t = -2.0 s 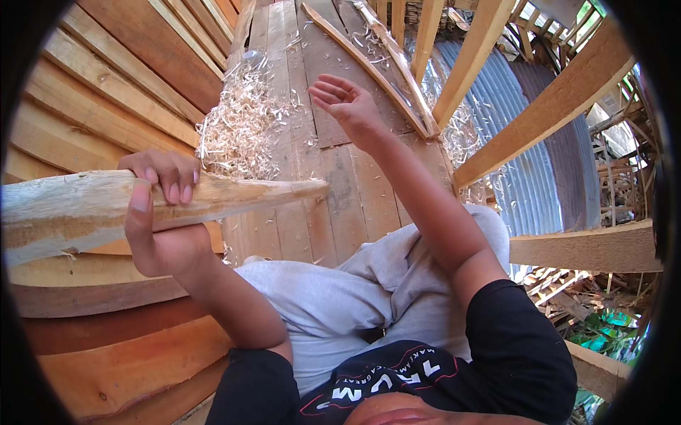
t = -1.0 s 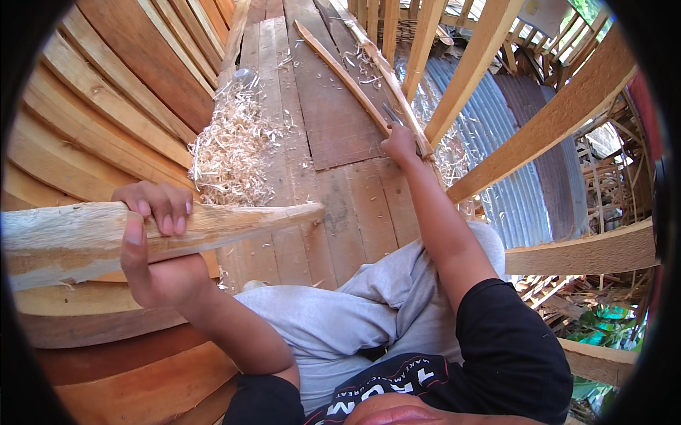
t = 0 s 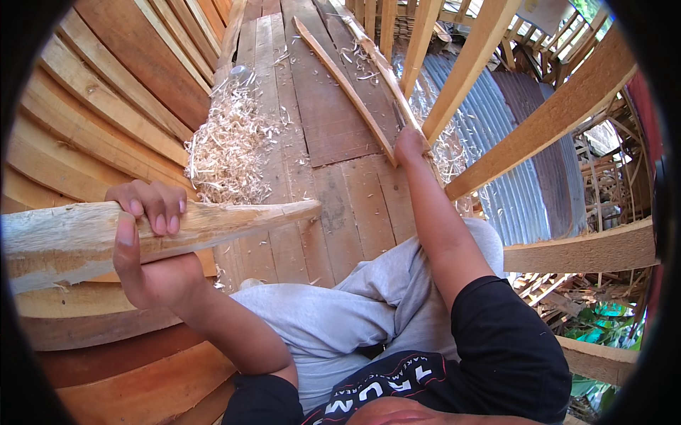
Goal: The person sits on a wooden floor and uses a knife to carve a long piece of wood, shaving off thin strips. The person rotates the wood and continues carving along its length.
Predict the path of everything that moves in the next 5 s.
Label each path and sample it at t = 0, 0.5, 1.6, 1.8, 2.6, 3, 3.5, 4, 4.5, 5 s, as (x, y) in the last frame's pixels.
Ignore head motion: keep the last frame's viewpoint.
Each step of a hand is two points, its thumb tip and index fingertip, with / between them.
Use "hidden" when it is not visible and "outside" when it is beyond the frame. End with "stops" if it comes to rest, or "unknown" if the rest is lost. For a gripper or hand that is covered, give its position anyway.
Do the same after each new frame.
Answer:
long pale tapered wooden stave: (165, 229) (151, 240) (174, 229) (178, 230) (189, 202) (185, 201) (181, 198) (178, 199) stops
dark-handled carving knife: hidden hidden (332, 153) (311, 160) (314, 172) (315, 170) (314, 175) (315, 175) (316, 185) (307, 171)
left hand: (121, 229)/(133, 208) (121, 235)/(132, 220) (152, 207)/(163, 211) (161, 203)/(170, 209) (151, 192)/(159, 199) (154, 190)/(160, 197) (146, 186)/(152, 197) (140, 185)/(146, 196) (145, 189)/(151, 200) (150, 199)/(155, 199)
right hand: (404, 137)/(405, 135) (389, 134)/(397, 128) (343, 175)/(343, 162) (329, 180)/(330, 167) (318, 193)/(324, 200) (315, 181)/(315, 196) (325, 172)/(317, 198) (322, 175)/(321, 196) (318, 196)/(322, 209) (319, 178)/(326, 187)

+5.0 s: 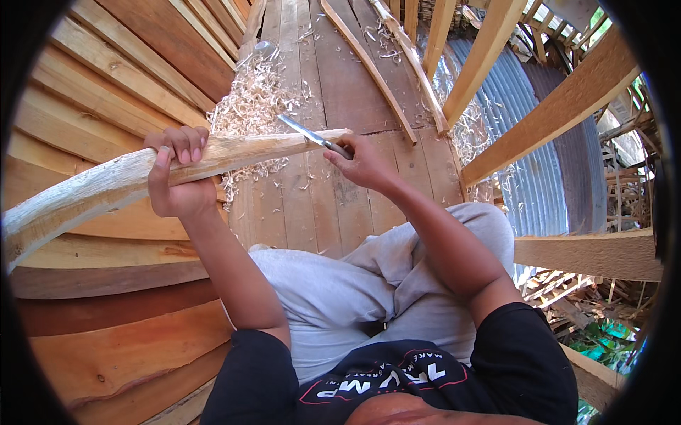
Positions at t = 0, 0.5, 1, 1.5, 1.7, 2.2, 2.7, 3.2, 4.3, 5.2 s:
long pale tapered wooden stave: (186, 161) (199, 155) (217, 162) (219, 160) (209, 162) (198, 161) (201, 167) (189, 175) (203, 170) (165, 166)
dark-handled carving knife: (321, 141) (332, 141) (359, 140) (346, 140) (353, 138) (317, 143) (334, 141) (292, 147) (339, 139) (338, 140)
left hand: (162, 156)/(168, 157) (174, 153)/(183, 125) (183, 179)/(193, 175) (188, 174)/(200, 166) (181, 165)/(191, 159) (164, 161)/(177, 159) (179, 166)/(192, 164) (171, 173)/(182, 173) (194, 185)/(199, 169) (188, 132)/(176, 133)
right hand: (333, 149)/(341, 158) (344, 138)/(348, 162) (361, 134)/(365, 154) (351, 136)/(356, 157) (364, 135)/(366, 154) (337, 136)/(344, 158) (346, 135)/(352, 154) (327, 139)/(336, 157) (347, 136)/(352, 153) (346, 134)/(351, 154)

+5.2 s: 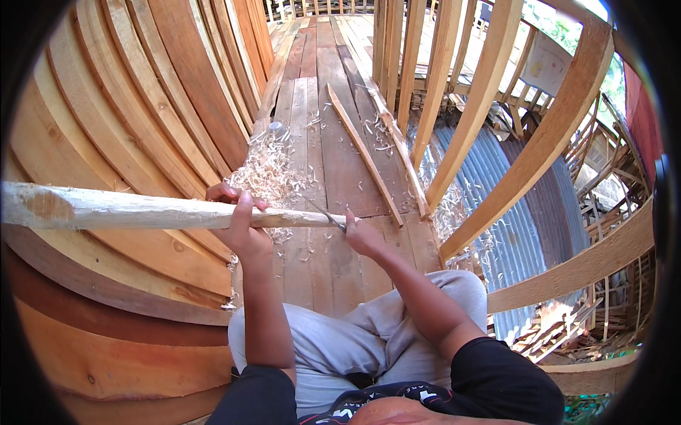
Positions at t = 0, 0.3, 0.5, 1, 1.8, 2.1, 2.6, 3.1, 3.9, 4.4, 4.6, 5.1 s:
long pale tapered wooden stave: (213, 215) (231, 222) (230, 223) (248, 223) (247, 225) (244, 226) (249, 224) (244, 221) (253, 216) (241, 216) stops
dark-handled carving knife: (334, 221) (344, 224) (315, 220) (321, 222) (326, 220) (301, 227) (340, 219) (327, 224) (322, 219) (320, 221) (302, 224) (297, 224)
left hand: (238, 194)/(226, 192) (236, 199)/(235, 204) (229, 200)/(228, 206) (220, 199)/(226, 211) (217, 202)/(213, 208) (214, 203)/(212, 209) (218, 204)/(215, 210) (219, 201)/(213, 207) (227, 207)/(222, 210) (221, 203)/(211, 204) (224, 208)/(213, 209) (228, 207)/(218, 209)
right hand: (341, 217)/(344, 234) (348, 219)/(351, 233) (335, 222)/(337, 236) (338, 218)/(340, 234) (341, 215)/(341, 232) (327, 219)/(329, 236) (349, 221)/(350, 233) (341, 221)/(342, 236) (336, 219)/(335, 236) (336, 218)/(336, 233) (325, 218)/(325, 235) (331, 214)/(331, 231)

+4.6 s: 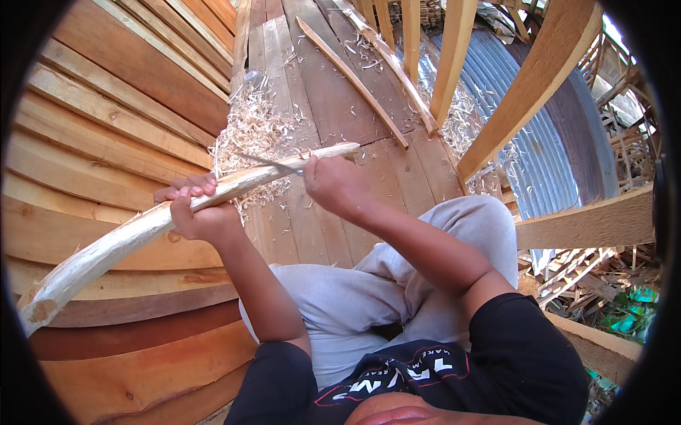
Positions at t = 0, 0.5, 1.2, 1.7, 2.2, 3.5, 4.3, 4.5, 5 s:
dark-handled carving knife: (294, 170) (290, 170) (318, 160) (312, 160) (333, 154) (332, 154) (343, 151) (306, 167) (344, 150)
right hand: (317, 158)/(325, 175) (324, 150)/(331, 169) (331, 155)/(339, 173) (335, 154)/(341, 167) (346, 148)/(353, 163) (355, 153)/(361, 158) (349, 148)/(355, 161) (331, 152)/(339, 166) (349, 147)/(353, 156)

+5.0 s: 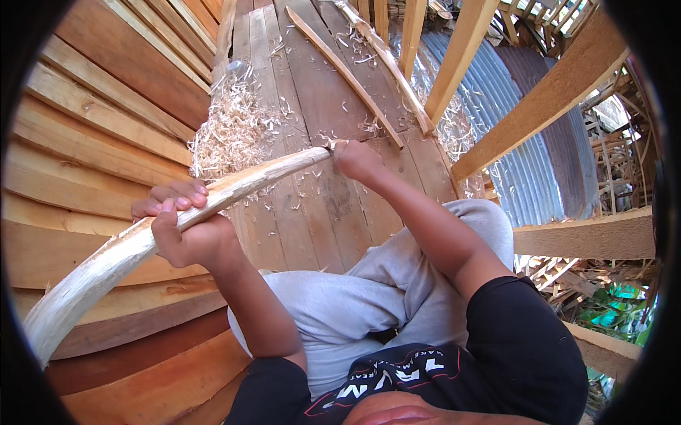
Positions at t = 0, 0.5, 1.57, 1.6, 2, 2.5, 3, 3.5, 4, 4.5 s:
long pale tapered wooden stave: (189, 210) (184, 215) (188, 217) (188, 216) (192, 213) (192, 212) (193, 215) (192, 206) (193, 205) (169, 184)
dark-handled carving knife: (330, 150) (293, 165) (292, 168) (298, 163) (342, 151) (337, 153) (342, 155) (340, 143) (346, 140) (306, 139)
left hand: (166, 207)/(157, 209) (162, 210)/(154, 212) (166, 210)/(156, 212) (165, 209)/(156, 211) (167, 206)/(159, 208) (168, 209)/(159, 208) (173, 210)/(160, 209) (164, 199)/(153, 206) (175, 203)/(162, 205) (144, 158)/(157, 167)
right hand: (337, 147)/(339, 157) (318, 151)/(327, 169) (319, 151)/(327, 170) (324, 149)/(332, 168) (342, 148)/(348, 162) (345, 155)/(349, 162) (359, 160)/(361, 163) (355, 148)/(354, 151) (358, 132)/(361, 134) (308, 153)/(314, 145)

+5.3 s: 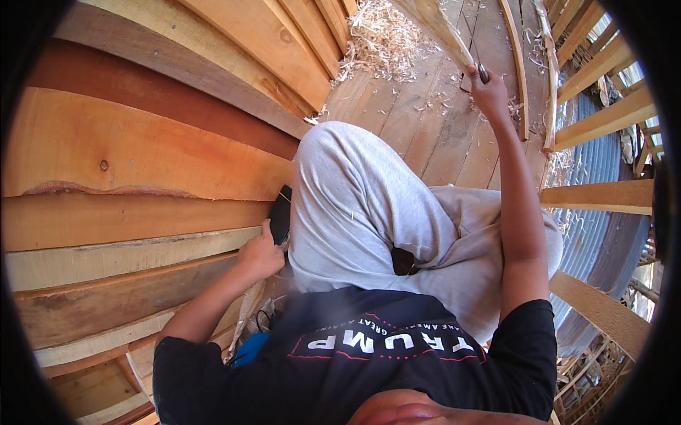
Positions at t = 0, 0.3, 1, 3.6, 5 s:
long pale tapered wooden stave: (428, 13) (429, 12) (449, 2) outside (372, 4)
dark-handled carving knife: (479, 64) (480, 64) (487, 66) (468, 68) (504, 108)
left hand: (276, 251)/(265, 222) (281, 257)/(272, 222) (242, 202)/(228, 176) unknown
right hand: (467, 66)/(473, 78) (468, 68)/(474, 79) (473, 70)/(481, 86) (462, 71)/(465, 76) (497, 122)/(502, 124)

